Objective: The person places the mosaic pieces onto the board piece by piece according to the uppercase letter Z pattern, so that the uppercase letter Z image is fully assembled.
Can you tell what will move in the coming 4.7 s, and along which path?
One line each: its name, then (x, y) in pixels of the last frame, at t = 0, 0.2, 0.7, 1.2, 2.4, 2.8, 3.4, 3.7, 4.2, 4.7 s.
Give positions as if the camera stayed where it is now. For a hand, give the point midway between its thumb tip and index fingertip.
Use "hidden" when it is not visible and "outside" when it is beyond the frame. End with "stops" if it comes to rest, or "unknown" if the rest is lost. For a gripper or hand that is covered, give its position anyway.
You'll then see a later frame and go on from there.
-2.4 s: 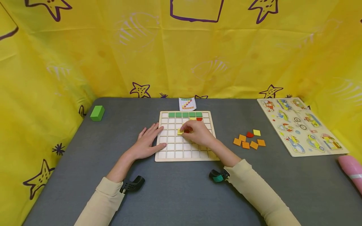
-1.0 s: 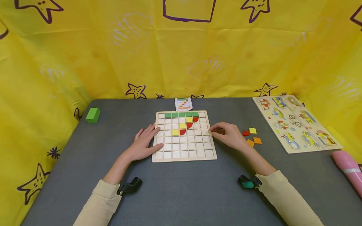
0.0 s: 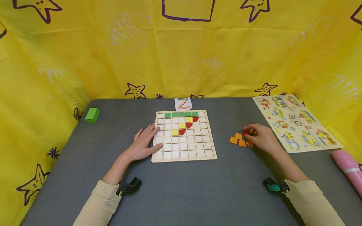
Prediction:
red quarter-circle tile: (245, 132) (245, 132) (245, 132) (239, 131) (178, 138) (175, 139) stops
right hand: (244, 133) (243, 133) (242, 132) (236, 131) (174, 140) (172, 140) (174, 139) (183, 138) (208, 136) (234, 133)

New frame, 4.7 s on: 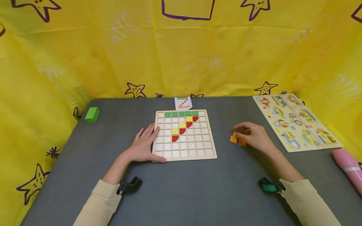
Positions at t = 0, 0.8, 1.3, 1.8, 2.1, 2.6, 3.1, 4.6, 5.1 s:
yellow square tile: (252, 129) (252, 129) (240, 127) (216, 129) (203, 131) (184, 136) (170, 139) stops
right hand: (234, 132) (249, 129) (238, 127) (214, 129) (200, 132) (181, 138) (166, 141) (220, 139) (234, 141)

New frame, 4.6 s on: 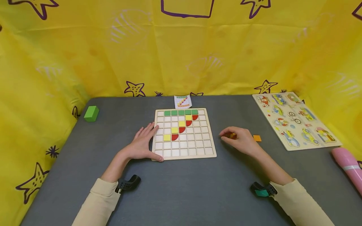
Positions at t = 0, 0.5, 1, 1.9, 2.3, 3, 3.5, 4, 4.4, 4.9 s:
orange square tile: hidden (233, 138) (232, 139) (222, 139) (207, 139) (179, 145) (169, 146) stops
right hand: (220, 138) (234, 139) (232, 140) (222, 140) (207, 140) (179, 146) (169, 148) (167, 148) (179, 144) (205, 140)

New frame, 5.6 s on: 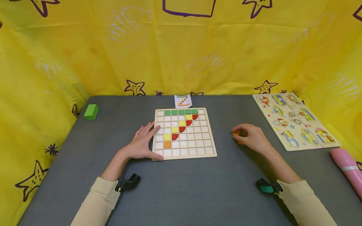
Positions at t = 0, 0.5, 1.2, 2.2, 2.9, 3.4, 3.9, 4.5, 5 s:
orange square tile: (235, 133) (235, 133) (220, 132) (185, 141) (175, 144) stops
right hand: (232, 135) (235, 134) (218, 133) (183, 143) (173, 146) (181, 144) (200, 143) (224, 142) (237, 141)

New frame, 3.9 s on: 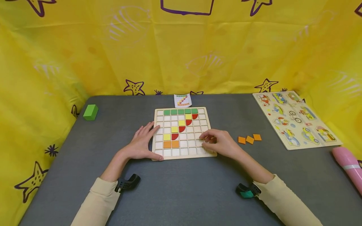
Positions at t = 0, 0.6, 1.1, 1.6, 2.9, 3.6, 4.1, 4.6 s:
orange square tile: (242, 140) (242, 140) (242, 140) (242, 140) (203, 140) (185, 144) stops
right hand: (200, 143) (224, 142) (237, 140) (238, 140) (199, 142) (182, 145) (180, 145) (191, 144)

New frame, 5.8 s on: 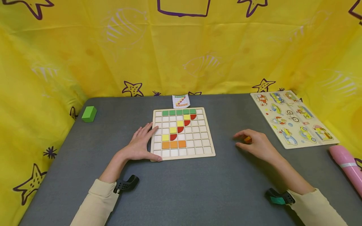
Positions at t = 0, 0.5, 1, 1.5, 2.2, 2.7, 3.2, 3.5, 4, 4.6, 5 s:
orange square tile: (248, 139) (248, 139) (246, 139) (228, 138) (205, 140) (195, 143) (190, 143) stops
right hand: (234, 141) (244, 140) (243, 139) (225, 139) (201, 142) (191, 145) (187, 145) (187, 145) (199, 143) (219, 143) (233, 141)

